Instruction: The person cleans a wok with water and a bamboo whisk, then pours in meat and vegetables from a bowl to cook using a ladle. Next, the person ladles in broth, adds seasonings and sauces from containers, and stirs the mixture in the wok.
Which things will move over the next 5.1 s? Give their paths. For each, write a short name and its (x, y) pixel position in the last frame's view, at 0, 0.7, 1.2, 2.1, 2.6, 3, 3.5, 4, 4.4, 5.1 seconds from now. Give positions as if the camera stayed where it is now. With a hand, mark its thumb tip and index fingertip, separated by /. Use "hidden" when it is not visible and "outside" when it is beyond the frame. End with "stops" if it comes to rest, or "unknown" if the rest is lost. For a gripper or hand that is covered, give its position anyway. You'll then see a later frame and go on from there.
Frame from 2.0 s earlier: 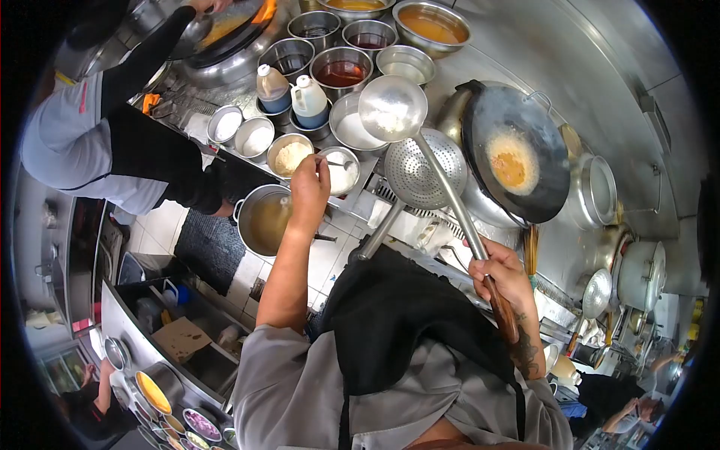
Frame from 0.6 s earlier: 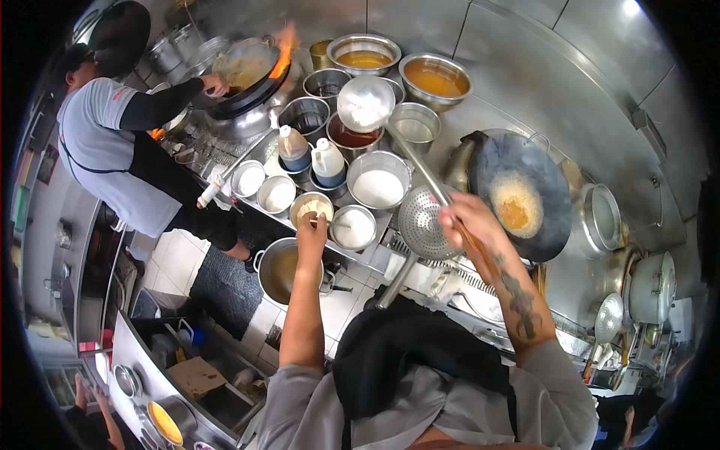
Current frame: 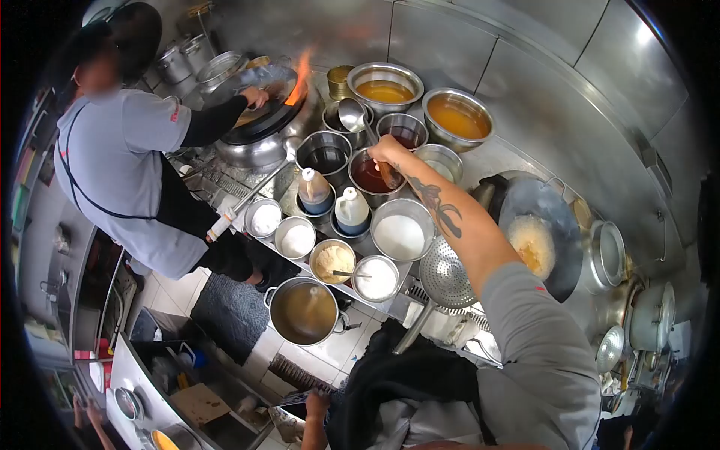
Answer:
steel ladle with wooden handle: (367, 130) (370, 121) (365, 123) (364, 133) (491, 178) (553, 267) (556, 289) (555, 298) (562, 306) (557, 309)
sauce bottle with white upper part: (351, 210) (351, 210) (351, 210) (351, 210) (351, 210) (353, 207) (353, 209) (341, 185) (426, 211) (552, 255)
left hand: (327, 392)/(320, 387) (323, 395)/(318, 395) (321, 401)/(316, 399) (305, 387)/(300, 381) (357, 237)/(323, 206) (366, 219)/(342, 192) (365, 217)/(346, 192) (351, 185)/(321, 159) (430, 207)/(405, 169) (554, 258)/(553, 221)
right hand: (371, 153)/(375, 157) (380, 149)/(384, 154) (374, 154)/(379, 159) (377, 154)/(377, 158) (512, 218)/(500, 214) (550, 317)/(555, 306) (542, 330)/(541, 329) (551, 343)/(548, 342) (561, 343)/(556, 345) (549, 343)/(548, 341)

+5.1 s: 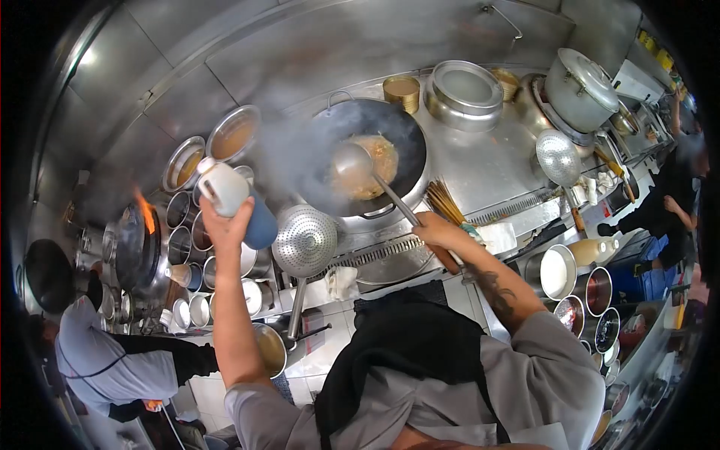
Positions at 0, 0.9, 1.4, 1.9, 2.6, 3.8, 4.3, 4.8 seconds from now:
steel ladle with wooden handle: (391, 196) (394, 180) (375, 171) (406, 164) (187, 227) (163, 248) (167, 246) (176, 237)
sauce bottle with white upper part: (236, 202) (283, 189) (299, 183) (191, 236) (205, 268) stops
left hand: (248, 198)/(219, 183) (297, 200)/(285, 174) (307, 199)/(289, 176) (202, 229)/(176, 226) (213, 268)/(194, 269) (240, 358)/(219, 360) (198, 311)/(175, 316) (195, 272)/(173, 281)
right hand: (416, 229)/(418, 227) (427, 225)/(423, 222) (422, 225)/(417, 206) (446, 214)/(443, 195) (219, 247)/(218, 245) (185, 254)/(187, 255) (189, 254)/(191, 254) (198, 245)/(201, 246)

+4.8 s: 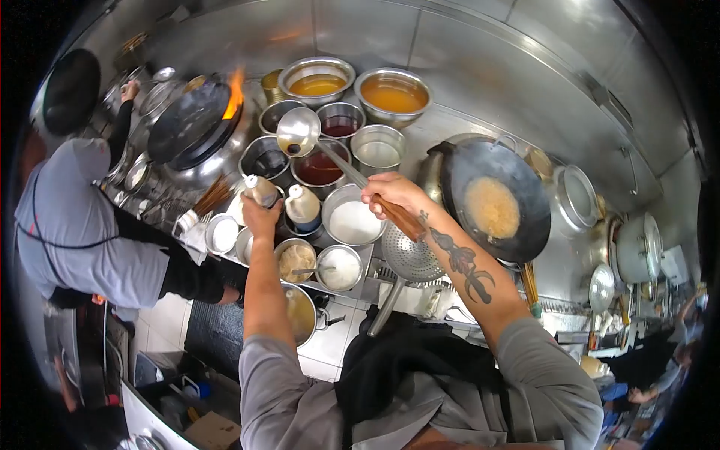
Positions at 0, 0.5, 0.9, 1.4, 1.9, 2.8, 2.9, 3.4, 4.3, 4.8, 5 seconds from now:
steel ladle with wooden handle: (335, 160) (511, 203) (528, 233) (537, 255) (543, 259) (566, 257) (563, 254) (535, 244) (529, 252) (530, 227) (533, 238)
dark sauce bottle with brownish upper part: (262, 193) (255, 186) (250, 142) (442, 179) (494, 197) (490, 204) (485, 211) (422, 168) (255, 186) (258, 193) (263, 193)
left hand: (281, 201)/(242, 192) (268, 180)/(242, 175) (268, 136)/(229, 112) (461, 183)/(438, 135) (505, 210)/(502, 168) (488, 223)/(492, 191) (494, 221)/(492, 189) (445, 171)/(411, 134) (263, 174)/(235, 169) (258, 200)/(235, 191) (302, 221)/(282, 207)
right hand: (365, 192)/(368, 196) (521, 263)/(515, 250) (531, 273)/(529, 271) (542, 288)/(539, 291) (546, 300)/(543, 299) (562, 308)/(558, 298) (560, 305)/(558, 296) (541, 284)/(539, 285) (544, 313)/(544, 298) (525, 263)/(524, 266) (542, 280)/(541, 281)

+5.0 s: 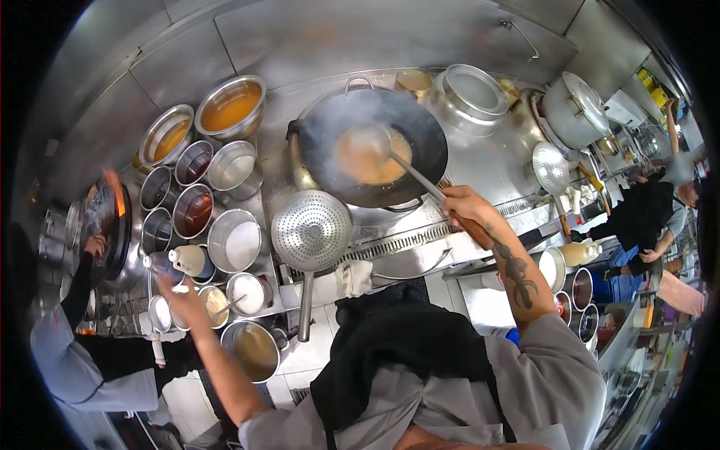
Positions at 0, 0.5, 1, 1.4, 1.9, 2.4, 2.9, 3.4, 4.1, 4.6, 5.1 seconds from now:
steel ladle with wooden handle: (407, 168) (441, 165) (431, 137) (339, 220) (325, 243) (326, 243) (330, 238) (327, 238) (333, 244) (354, 245) (432, 178)
left hand: (187, 277)/(169, 274) (429, 204)/(423, 206) (413, 200)/(405, 190) (253, 249)/(237, 237) (253, 250)/(240, 237) (254, 249)/(243, 244) (265, 227)/(265, 220) (244, 240)/(230, 224) (246, 248)/(244, 247) (280, 218)/(277, 210) (279, 220)/(270, 210)
right hand: (444, 206)/(442, 207) (475, 214)/(468, 201) (466, 214)/(463, 197) (403, 267)/(389, 260) (373, 283)/(370, 281) (368, 282)/(364, 281) (373, 282)/(365, 278) (371, 280)/(363, 276) (372, 282)/(373, 283) (397, 282)/(391, 280) (458, 225)/(451, 223)

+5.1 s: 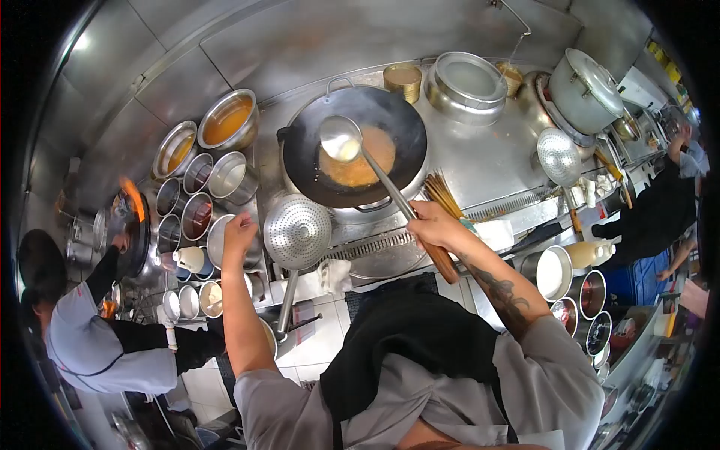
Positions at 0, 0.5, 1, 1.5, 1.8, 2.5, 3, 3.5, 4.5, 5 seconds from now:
steel ladle with wooden handle: (380, 178) (402, 169) (377, 168) (369, 185) (363, 174) (380, 156) (368, 163) (384, 176) (398, 160) (372, 167)
left hand: (254, 224)/(249, 215) (254, 243)/(248, 231) (259, 227)/(256, 216) (247, 227)/(241, 216) (243, 229)/(238, 217) (247, 235)/(242, 223) (250, 234)/(246, 222) (263, 249)/(256, 236) (233, 251)/(227, 244) (240, 248)/(230, 241)
right hand: (410, 226)/(405, 224) (427, 204)/(423, 200) (388, 209)/(391, 204) (403, 224)/(401, 223) (384, 216)/(385, 212) (396, 191)/(401, 185) (386, 206)/(391, 202) (419, 208)/(410, 205) (426, 205)/(424, 191) (396, 214)/(401, 199)

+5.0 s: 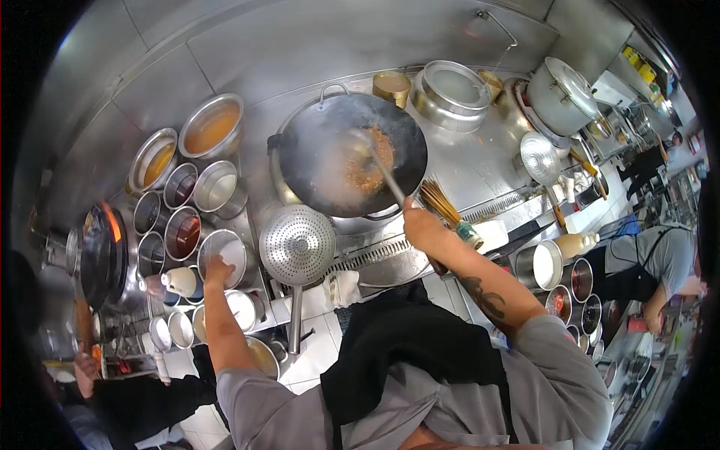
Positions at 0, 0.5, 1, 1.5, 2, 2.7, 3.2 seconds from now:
steel ladle with wooden handle: (385, 173) (376, 168) (372, 176) (345, 185) (305, 245) (388, 165) (403, 160)
left hand: (233, 266)/(221, 259) (239, 272)/(226, 263) (236, 273)/(228, 267) (235, 276)/(230, 272) (237, 238)/(239, 237) (260, 231)/(260, 229) (300, 250)/(298, 246)
right hand: (412, 220)/(414, 205) (400, 213)/(402, 201) (394, 219)/(395, 212) (382, 244)/(372, 222) (355, 285)/(338, 273) (428, 218)/(422, 199) (427, 196)/(424, 190)

